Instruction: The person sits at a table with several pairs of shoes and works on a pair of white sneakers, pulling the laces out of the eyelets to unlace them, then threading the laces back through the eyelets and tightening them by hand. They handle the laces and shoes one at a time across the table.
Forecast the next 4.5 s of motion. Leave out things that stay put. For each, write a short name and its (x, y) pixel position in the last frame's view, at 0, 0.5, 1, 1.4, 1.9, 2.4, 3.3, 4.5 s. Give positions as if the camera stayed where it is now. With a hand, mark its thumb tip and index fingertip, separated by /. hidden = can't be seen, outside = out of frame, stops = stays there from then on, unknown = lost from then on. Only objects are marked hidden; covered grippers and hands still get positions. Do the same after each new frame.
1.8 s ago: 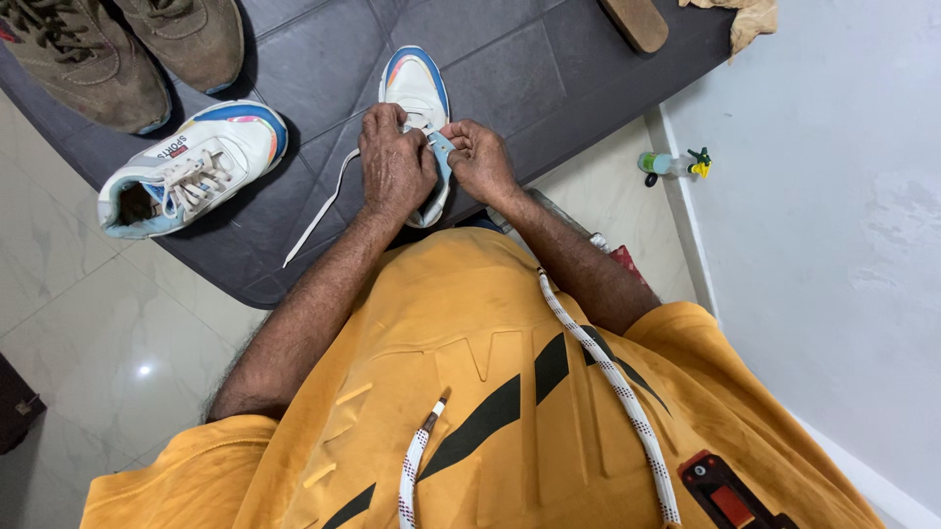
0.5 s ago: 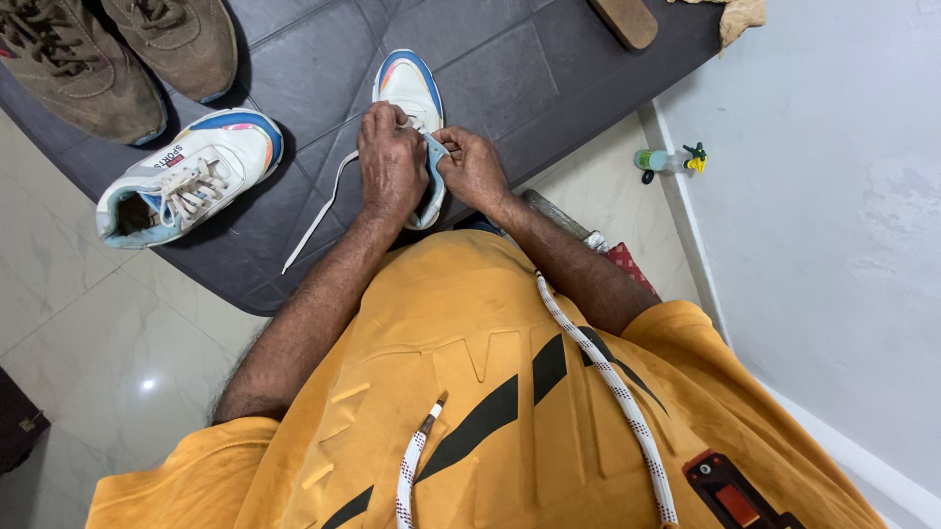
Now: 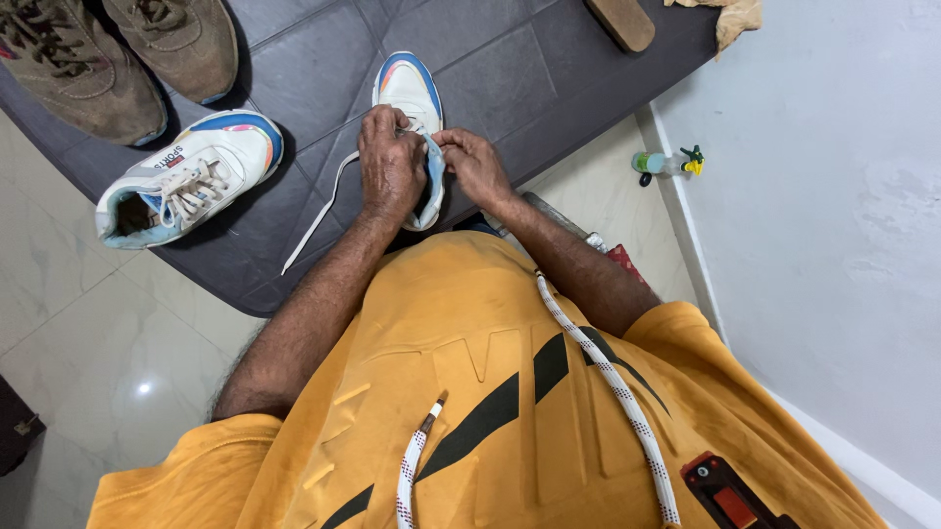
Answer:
white sneaker with blue toe trim: (415, 137) (417, 138) (418, 139) (419, 134) (400, 122) (383, 118) (374, 120) (384, 129)
white shoelace: (357, 154) (412, 129) (414, 131) (413, 134) (392, 128) (377, 116) (381, 132) (379, 128)
left hand: (423, 150)/(421, 144) (423, 152)/(423, 145) (415, 158)/(418, 153) (417, 160)/(414, 147) (407, 172)/(383, 158) (384, 141)/(376, 134) (400, 173)/(330, 128) (355, 146)/(353, 125)
right hand: (447, 152)/(435, 141) (438, 144)/(438, 142) (437, 152)/(434, 145) (441, 146)/(441, 150) (434, 143)/(435, 142) (397, 135)/(402, 131) (454, 119)/(456, 128) (407, 143)/(405, 128)

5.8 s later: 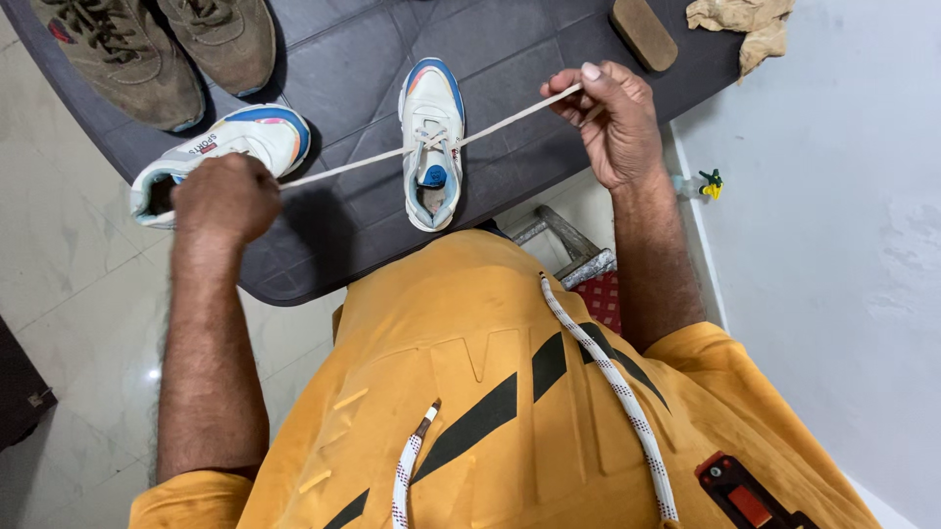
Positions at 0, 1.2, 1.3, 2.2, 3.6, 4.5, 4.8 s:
white sneaker with blue toe trim: (432, 144) (420, 151) (418, 157) (420, 159) (426, 151) (418, 153) (415, 155)
white shoelace: (432, 143) (430, 153) (425, 156) (437, 162) (437, 161) (420, 149) (422, 153)
left hand: (264, 183)/(265, 181) (401, 184)/(382, 167) (398, 183)/(382, 171) (403, 175)/(408, 156) (411, 159)/(415, 160) (354, 204)/(359, 211) (358, 200)/(359, 198)
right hand: (594, 70)/(586, 94) (503, 24)/(499, 24) (451, 47)/(442, 34) (430, 167)/(426, 164) (423, 162)/(425, 153) (455, 137)/(449, 124) (440, 150)/(461, 112)

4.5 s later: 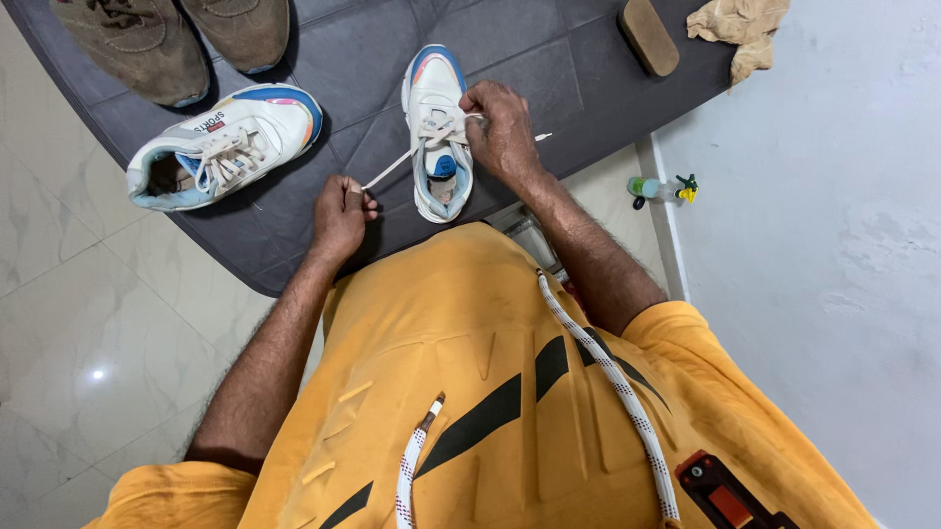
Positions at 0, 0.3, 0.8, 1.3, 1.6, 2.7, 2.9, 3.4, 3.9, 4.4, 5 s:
white shoelace: (434, 131) (437, 135) (443, 137) (436, 139) (434, 142) (424, 148) (428, 139) (428, 114) (421, 116) (430, 132) (433, 137)
left hand: (357, 184)/(361, 191) (364, 180)/(364, 178) (415, 146)/(408, 147) (312, 197)/(307, 204) (302, 211)/(296, 209) (385, 159)/(381, 155) (364, 148)/(354, 129) (473, 190)/(462, 192) (485, 194)/(470, 177) (456, 198)/(448, 196) (437, 163)/(433, 159)
right hand: (471, 121)/(467, 107) (456, 133)/(481, 95) (462, 176)/(485, 166) (462, 173)/(480, 172) (460, 176)/(479, 174) (504, 177)/(495, 171) (502, 180)/(501, 181) (520, 168)/(517, 165) (475, 191)/(474, 185) (455, 191)/(454, 179) (464, 155)/(463, 137)

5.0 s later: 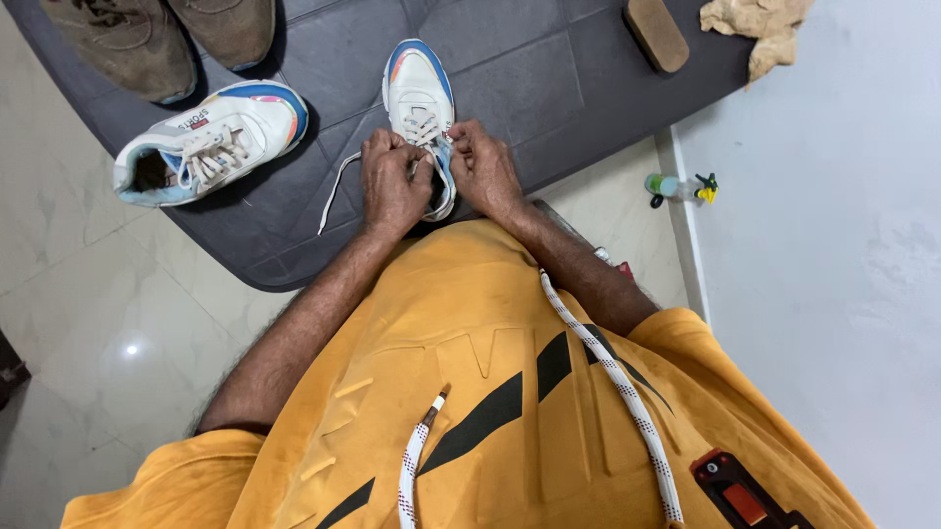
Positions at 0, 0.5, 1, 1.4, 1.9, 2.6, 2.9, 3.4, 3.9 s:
white sneaker with blue toe trim: (422, 128) (423, 123) (423, 122) (425, 120) (427, 123) (407, 122) (398, 101) (381, 97) (384, 96)
white shoelace: (421, 135) (423, 120) (423, 118) (428, 118) (431, 127) (408, 128) (390, 106) (374, 106) (378, 108)
left hand: (426, 162)/(422, 158) (437, 144)/(428, 142) (438, 141)/(430, 139) (441, 140)/(433, 137) (432, 147)/(427, 137) (364, 139)/(366, 117) (399, 140)/(387, 133) (400, 150)/(392, 145) (397, 148)/(387, 142)
right hand: (455, 154)/(454, 135) (463, 145)/(461, 127) (458, 147)/(455, 127) (452, 135)/(445, 129) (466, 130)/(461, 131) (515, 103)/(512, 84) (421, 132)/(420, 120) (408, 122)/(404, 116) (534, 94)/(535, 89)

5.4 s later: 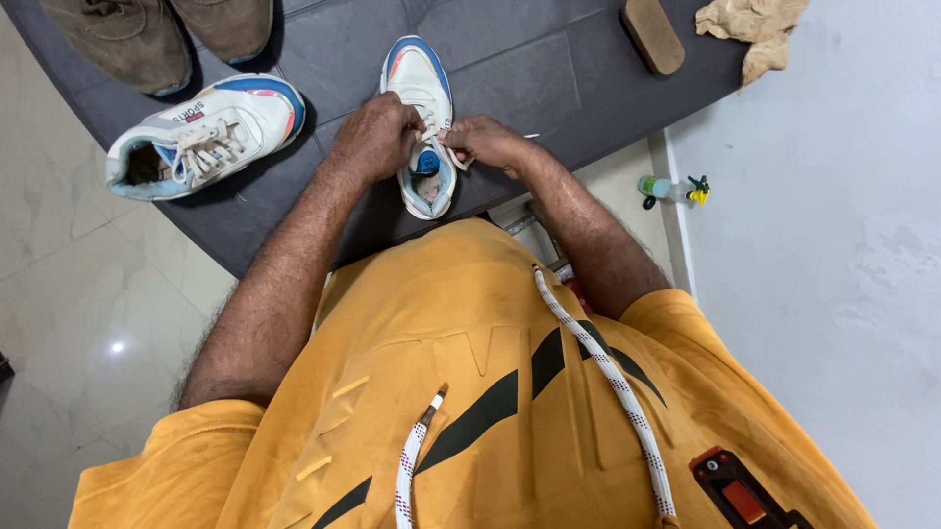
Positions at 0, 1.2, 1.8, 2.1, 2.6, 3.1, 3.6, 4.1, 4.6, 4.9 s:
white sneaker with blue toe trim: (422, 126) (420, 114) (420, 114) (420, 114) (403, 98) (398, 116) (405, 124) stops
white shoelace: (428, 129) (420, 129) (431, 123) (405, 128) (404, 117) (411, 125) (423, 124) stops
left hand: (413, 133)/(417, 130) (384, 147)/(385, 119) (404, 115)/(402, 108) (540, 191)/(557, 151) (378, 150)/(363, 135) (397, 153)/(383, 142) (402, 154)/(405, 137) stops
right hand: (440, 134)/(443, 150) (495, 120)/(493, 119) (552, 96)/(529, 76) (510, 42)/(506, 45) (459, 24)/(460, 24) (417, 126)/(406, 120) (434, 156)/(422, 148) (425, 147)/(427, 145) stops

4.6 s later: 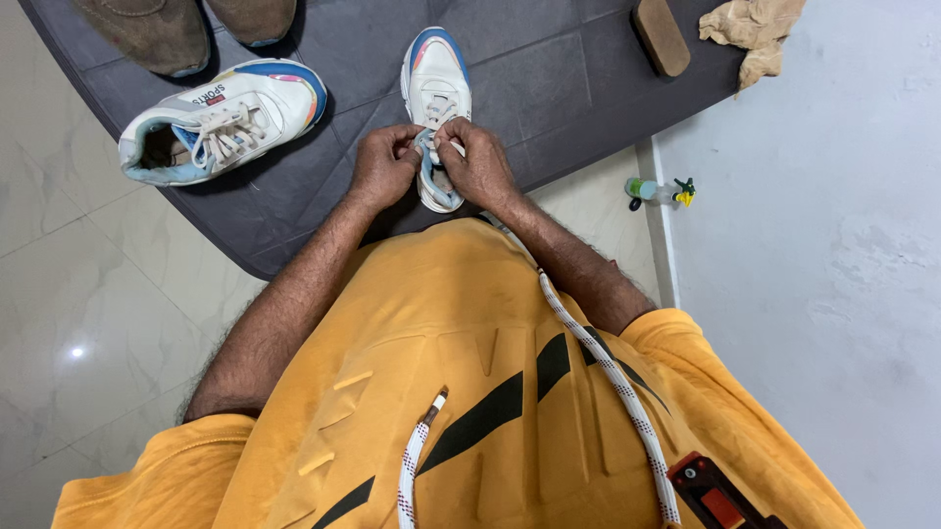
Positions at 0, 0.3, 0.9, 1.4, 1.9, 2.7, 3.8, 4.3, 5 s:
white sneaker with blue toe trim: (440, 119) (440, 120) (441, 119) (441, 116) (436, 121) (430, 96) (430, 96) (430, 96) (454, 100)
white shoelace: (440, 121) (440, 121) (432, 132) (436, 123) (440, 131) (429, 131) (390, 112) (393, 121) (428, 117)
left hand: (419, 150)/(424, 131) (420, 151)/(422, 134) (391, 136)/(392, 139) (324, 177)/(321, 176) (418, 145)/(413, 122) (367, 171)/(359, 151) (425, 183)/(420, 151) (419, 199)/(395, 179) (427, 163)/(422, 168)
right hand: (441, 139)/(441, 140) (439, 139)/(442, 138) (436, 154)/(440, 133) (456, 137)/(446, 113) (459, 172)/(494, 129) (463, 146)/(469, 130) (450, 180)/(448, 170) (449, 167)/(437, 166) (455, 158)/(452, 135)

